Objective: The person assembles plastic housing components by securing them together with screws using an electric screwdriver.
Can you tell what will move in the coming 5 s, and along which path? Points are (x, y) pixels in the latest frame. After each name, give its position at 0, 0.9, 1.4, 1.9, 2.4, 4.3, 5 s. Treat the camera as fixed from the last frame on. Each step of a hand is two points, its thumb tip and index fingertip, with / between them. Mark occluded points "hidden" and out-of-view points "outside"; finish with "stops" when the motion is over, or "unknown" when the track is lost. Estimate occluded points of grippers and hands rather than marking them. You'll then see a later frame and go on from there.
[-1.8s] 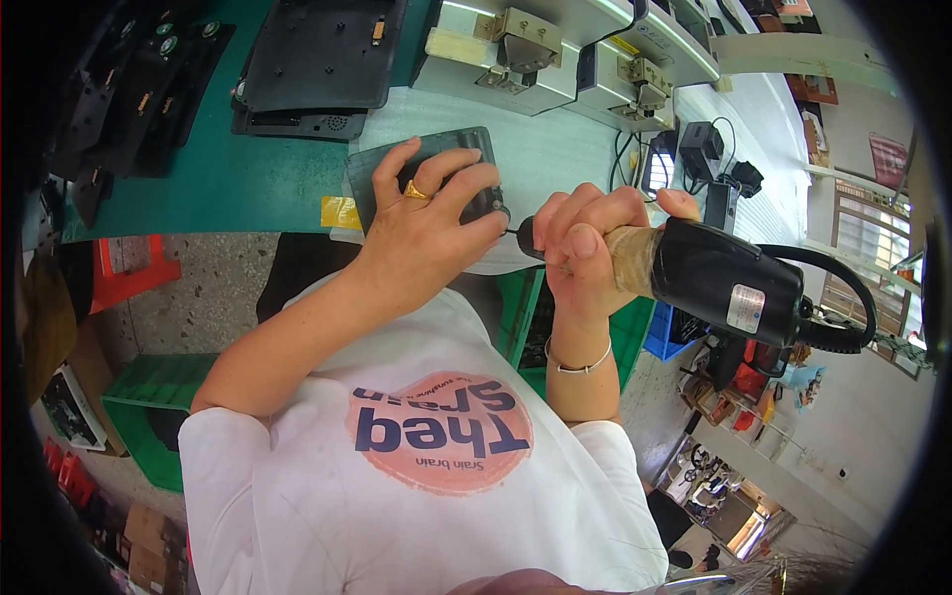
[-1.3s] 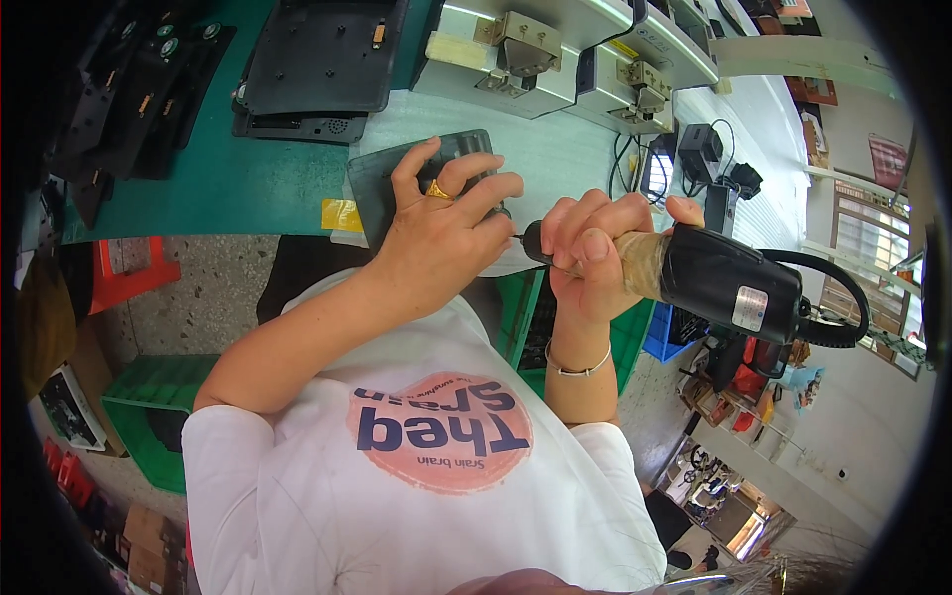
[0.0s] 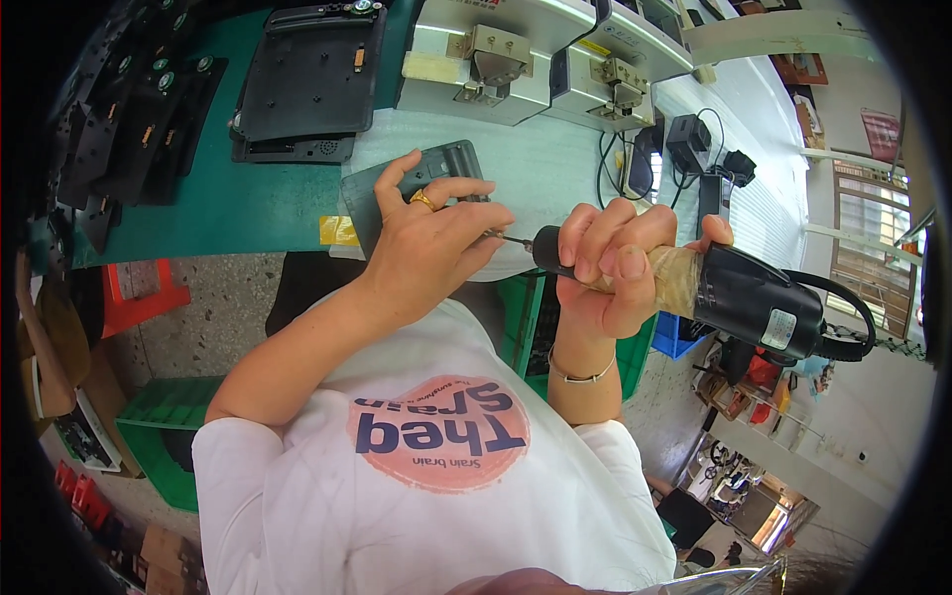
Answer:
black electric screwdriver with taped grip: (702, 283) (692, 278) (679, 277) (677, 254) (692, 265) (638, 276) (642, 264)
left hand: (492, 243)/(501, 230) (490, 245)/(506, 226) (484, 250)/(504, 225) (483, 255)/(490, 238) (487, 260)/(490, 250) (472, 254)/(488, 235) (454, 269)/(475, 200)
right hand: (628, 256)/(718, 209) (616, 256)/(705, 208) (581, 254)/(680, 203) (596, 234)/(680, 178) (616, 247)/(704, 184) (543, 233)/(631, 217) (562, 221)/(638, 207)

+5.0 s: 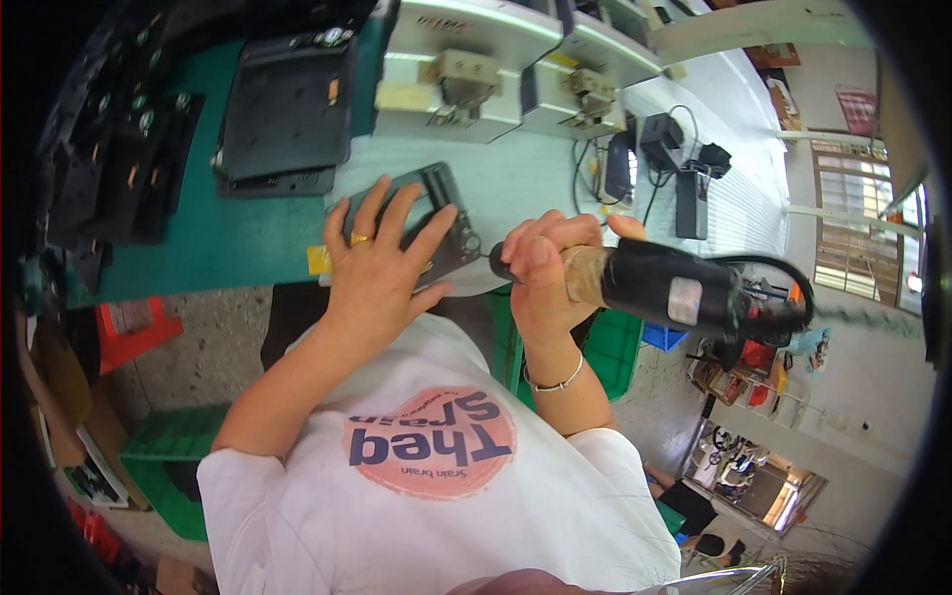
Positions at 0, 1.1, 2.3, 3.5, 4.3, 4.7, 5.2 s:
black electric screwdriver with taped grip: (619, 277) (727, 135) (680, 252) (660, 265) (635, 249) (592, 226) (573, 218)
black plastic housing plate: (405, 228) (420, 226) stops
left hand: (440, 290)/(455, 222) (435, 290)/(464, 218) (456, 278)/(449, 252) (447, 277)/(439, 274) (438, 282)/(435, 265) (423, 276)/(425, 270) (415, 276)/(426, 273)
right hand: (539, 241)/(611, 221) (673, 88)/(723, 84) (612, 237)/(685, 171) (580, 250)/(662, 179) (544, 240)/(625, 170) (502, 222)/(561, 161) (482, 215)/(542, 147)

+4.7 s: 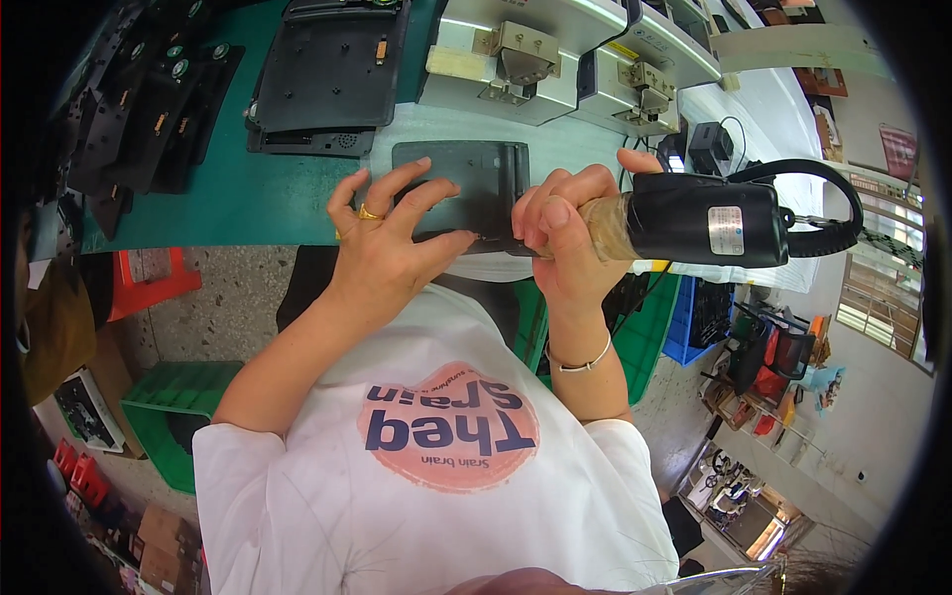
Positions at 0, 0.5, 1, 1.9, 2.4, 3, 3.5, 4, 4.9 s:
black electric screwdriver with taped grip: (643, 220) (625, 209) (628, 205) (639, 231) (638, 230) (614, 238) (616, 250) (604, 247) (782, 170)
right hand: (550, 203)/(617, 148) (530, 193)/(600, 131) (534, 185)/(604, 127) (543, 207)/(626, 148) (542, 205)/(621, 146) (506, 215)/(601, 148) (508, 227)/(595, 177) (505, 228)/(587, 192) (744, 107)/(797, 125)

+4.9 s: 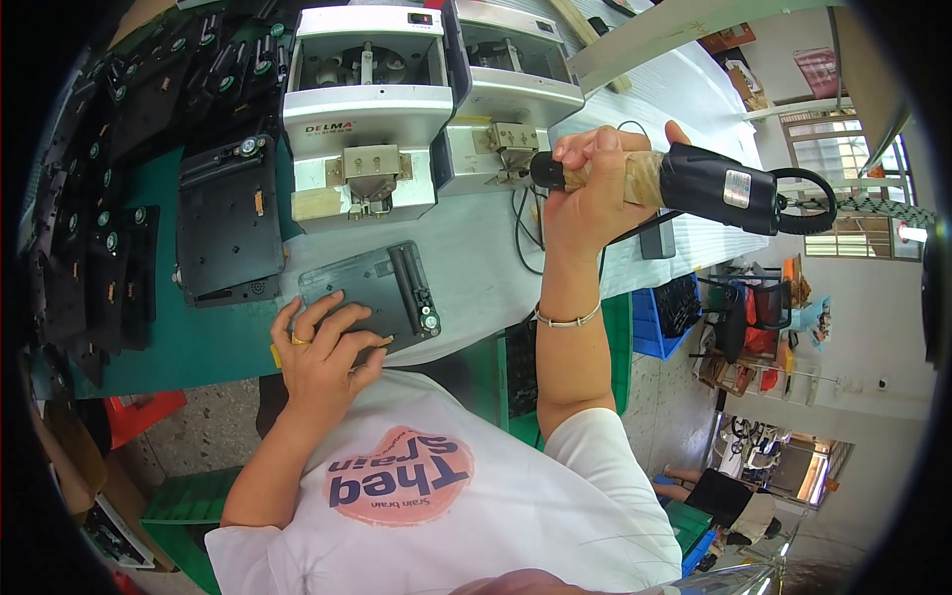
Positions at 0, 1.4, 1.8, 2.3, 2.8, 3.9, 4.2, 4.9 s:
black electric screwdriver with taped grip: (666, 178) (643, 124) (512, 322) (474, 319) (454, 327) (444, 351) (442, 294) (598, 289)
left hand: (372, 352)/(368, 347) (371, 363)/(364, 328) (384, 351)/(368, 295) (384, 351)/(366, 295) (386, 352)/(368, 294) (388, 349)/(369, 293) (384, 343)/(366, 292) (386, 335)/(376, 274)
right hand: (605, 131)/(675, 121) (567, 105)/(623, 75) (413, 326)/(480, 227) (388, 321)/(435, 244) (368, 329)/(422, 244) (365, 324)/(403, 297) (356, 305)/(412, 223) (536, 267)/(576, 222)

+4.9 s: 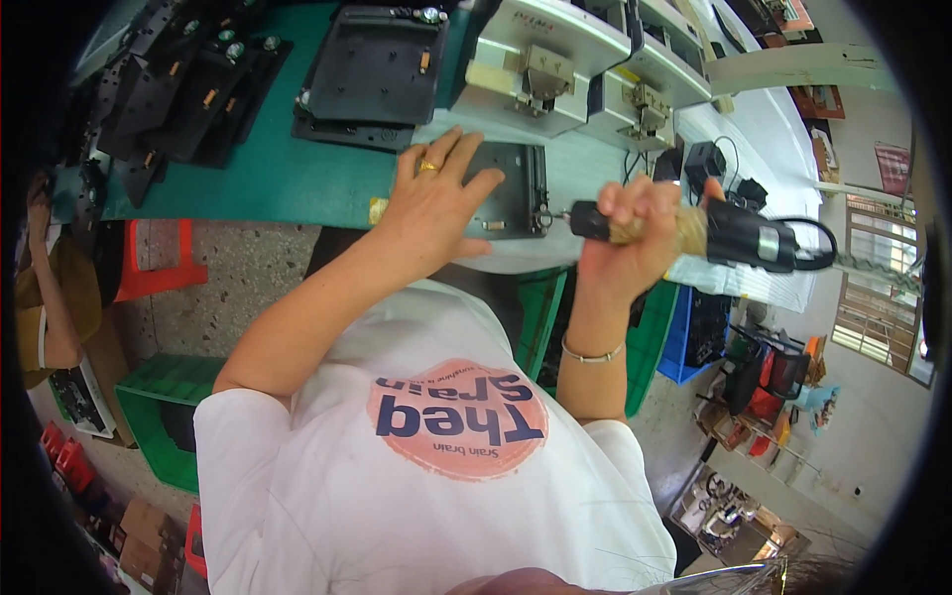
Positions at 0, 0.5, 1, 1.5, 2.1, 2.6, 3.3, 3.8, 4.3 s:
black electric screwdriver with taped grip: (707, 232) (728, 243) (705, 234) (680, 230) (672, 219) (669, 218) (699, 221) (750, 181) (702, 111)
black plastic housing plate: (486, 189) (383, 148) (302, 15) (379, 54) (389, 61) stops
black plastic housing plate: hidden outside outside outside outside outside outside outside (409, 179)
left hand: (477, 240)/(496, 176) (377, 220)/(371, 107) (233, 0)/outside (422, 48)/(400, 44) (351, 115)/outside (368, 107)/outside unknown
right hand: (667, 196)/(700, 177) (702, 211)/(734, 195) (672, 200)/(714, 184) (642, 202)/(684, 183) (633, 187)/(673, 172) (629, 187)/(673, 168) (663, 187)/(702, 173) (714, 129)/(752, 123) (629, 61)/(698, 44)

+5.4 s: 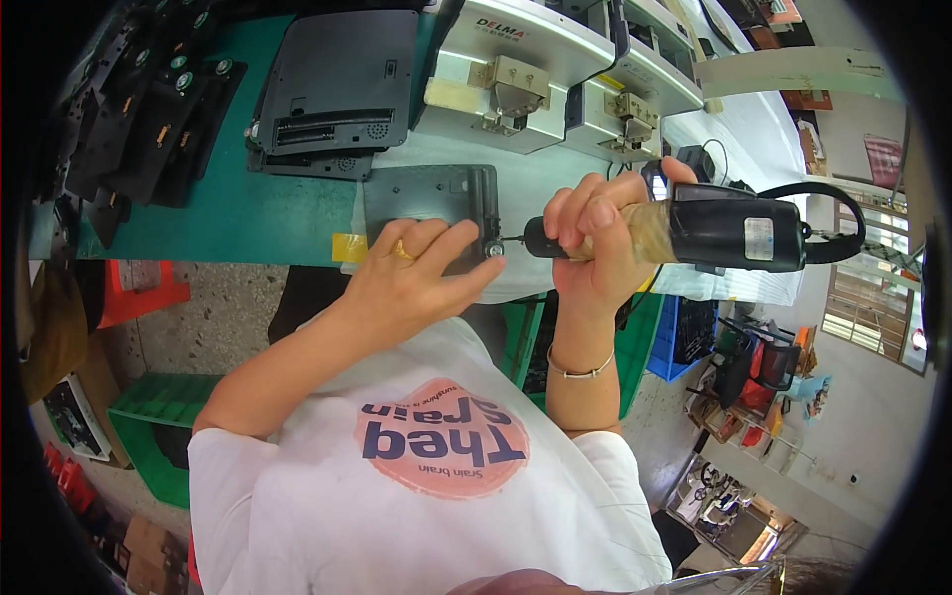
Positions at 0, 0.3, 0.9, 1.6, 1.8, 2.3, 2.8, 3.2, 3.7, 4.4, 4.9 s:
black electric screwdriver with taped grip: (677, 228) (665, 232) (654, 234) (639, 250) (629, 266) (638, 211) (716, 143) (700, 124) (681, 92) (657, 275) (637, 290)
right hand: (602, 202)/(671, 149) (580, 207)/(652, 154) (568, 208)/(646, 154) (532, 227)/(625, 198) (525, 227)/(625, 204) (548, 207)/(640, 150) (633, 76)/(727, 75) (601, 59)/(696, 44) (575, 73)/(647, 26) (579, 242)/(661, 197) (541, 254)/(641, 209)

